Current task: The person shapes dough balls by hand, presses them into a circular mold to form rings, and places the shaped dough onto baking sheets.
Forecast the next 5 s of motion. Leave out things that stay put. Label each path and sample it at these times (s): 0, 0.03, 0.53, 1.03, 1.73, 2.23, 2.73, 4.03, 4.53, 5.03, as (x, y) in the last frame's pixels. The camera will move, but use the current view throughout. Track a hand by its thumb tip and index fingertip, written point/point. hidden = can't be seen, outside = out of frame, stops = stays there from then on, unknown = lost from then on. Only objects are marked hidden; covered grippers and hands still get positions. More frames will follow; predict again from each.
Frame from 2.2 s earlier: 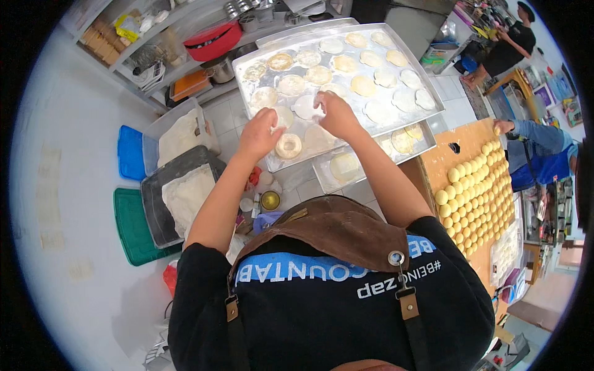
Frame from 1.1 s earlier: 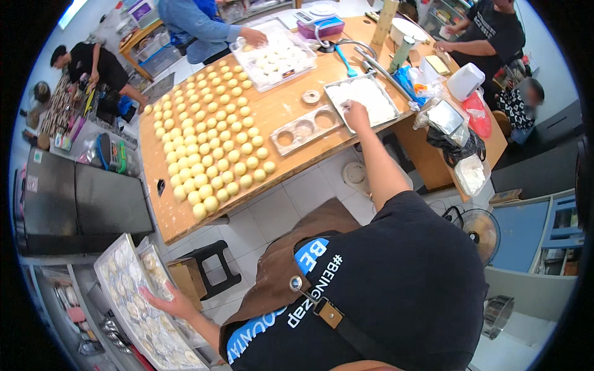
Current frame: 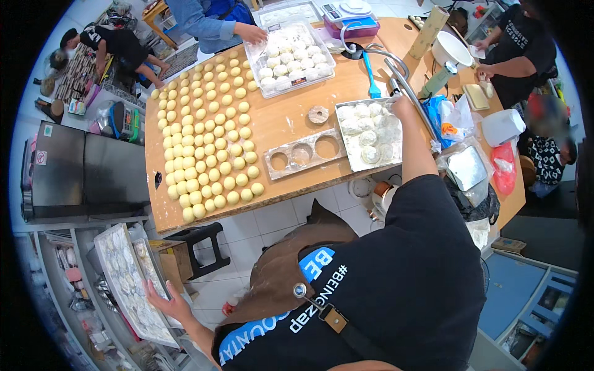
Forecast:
left hand: (164, 284)/(147, 279) (163, 282)/(147, 278) (178, 279)/(163, 275) (194, 312)/(188, 309) (221, 354)/(218, 354) (218, 354)/(215, 355) (223, 352)/(221, 353) (237, 352)/(233, 354) (230, 351)/(226, 352) (232, 350)/(228, 351)
right hand: (390, 106)/(390, 104) (391, 106)/(391, 105) (395, 86)/(397, 96) (136, 199)/(144, 209) (151, 319)/(153, 318) (142, 313)/(144, 314) (152, 326)/(154, 323) (139, 323)/(139, 323) (129, 311)/(127, 307) (121, 297)/(122, 295)

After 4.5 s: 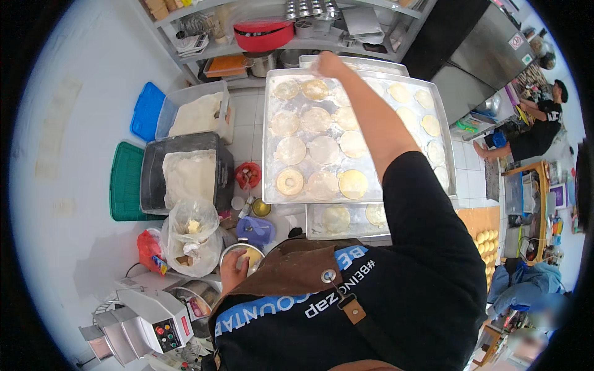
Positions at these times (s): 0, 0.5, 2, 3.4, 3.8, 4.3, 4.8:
left hand: (246, 255)/(244, 248) (248, 257)/(246, 250) (242, 252)/(240, 246) (235, 249)/(233, 242) (250, 240)/(251, 233) (324, 230)/(327, 226) (394, 317)/(400, 317)
right hand: (324, 66)/(329, 65) (356, 75)/(357, 76) (356, 102)/(357, 82) (364, 147)/(356, 127) (366, 164)/(359, 145) (442, 314)/(448, 310) outside

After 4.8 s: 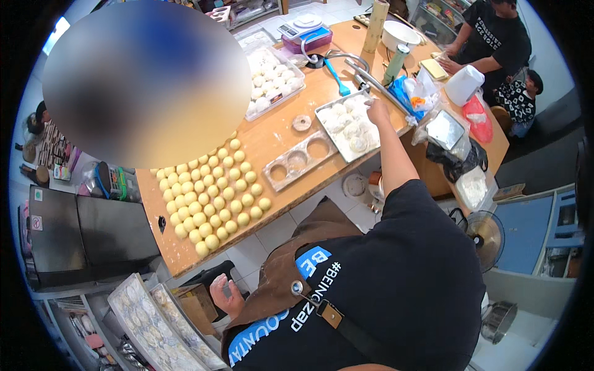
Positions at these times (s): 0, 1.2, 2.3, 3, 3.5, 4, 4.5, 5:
left hand: (229, 282)/(224, 279) (236, 272)/(232, 268) (236, 286)/(230, 284) (223, 359)/(218, 360) outside outside outside outside
right hand: (369, 109)/(364, 104) (362, 105)/(364, 108) (342, 92)/(341, 95) (139, 333)/(140, 335) (169, 345)/(173, 343) (142, 322)/(144, 321) (139, 334)/(138, 333) (142, 339)/(144, 337)

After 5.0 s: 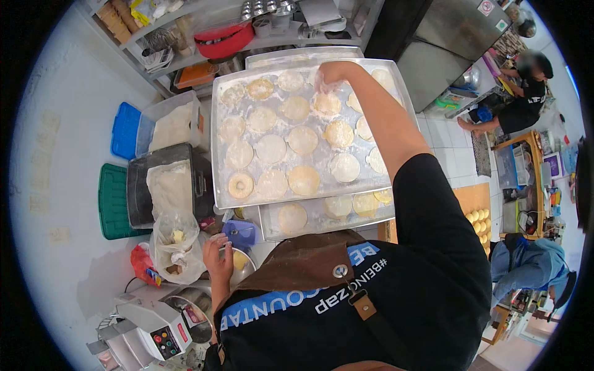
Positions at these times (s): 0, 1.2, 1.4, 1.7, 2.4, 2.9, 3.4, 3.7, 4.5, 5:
left hand: (228, 244)/(226, 241) (235, 236)/(233, 232) (248, 228)/(248, 225) (290, 217)/(294, 216) (393, 302)/(397, 301) (391, 315)/(396, 315) (392, 322)/(397, 323) (394, 320)/(400, 321) (387, 311)/(391, 312) (363, 261)/(367, 261)
right hand: (321, 80)/(321, 82) (375, 105)/(371, 87) (393, 146)/(398, 119) (459, 262)/(460, 252) outside (395, 370)/(398, 366) outside/(398, 370) outside (415, 370)/(414, 368) (472, 275)/(463, 285)

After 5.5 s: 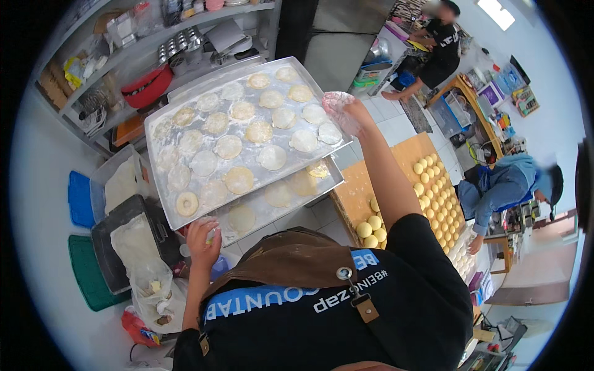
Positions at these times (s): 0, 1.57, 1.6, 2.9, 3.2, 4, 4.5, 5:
left hand: (218, 230)/(217, 226) (196, 250)/(192, 246) (195, 250)/(192, 246) (241, 213)/(242, 208) (289, 229)/(292, 225) (379, 294)/(383, 293) (375, 300)/(379, 297) (372, 302)/(378, 300)
right hand: (335, 100)/(329, 95) (287, 56)/(284, 55) (290, 55)/(286, 54) (374, 153)/(375, 136) (428, 238)/(429, 232) (426, 336)/(428, 330) (433, 336)/(434, 334) (428, 331)/(427, 329)

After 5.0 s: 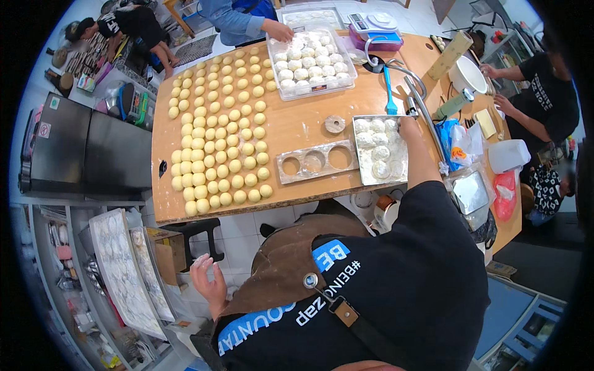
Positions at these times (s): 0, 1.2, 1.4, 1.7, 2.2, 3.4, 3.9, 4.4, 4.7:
left hand: (215, 264)/(211, 261) (164, 302)/(160, 301) (161, 312)/(156, 312) (160, 317)/(155, 317) (167, 325)/(163, 325) (161, 284)/(155, 282) (218, 236)/(212, 228) (244, 215)/(241, 204) (233, 211)/(230, 200)
right hand: (403, 125)/(401, 125) (99, 210)/(98, 208) (99, 213)/(100, 213) (101, 213)/(101, 214) (89, 220)/(89, 222) (161, 225)/(154, 216) (341, 148)/(341, 140) (404, 170)/(408, 161) (402, 147)/(406, 140)

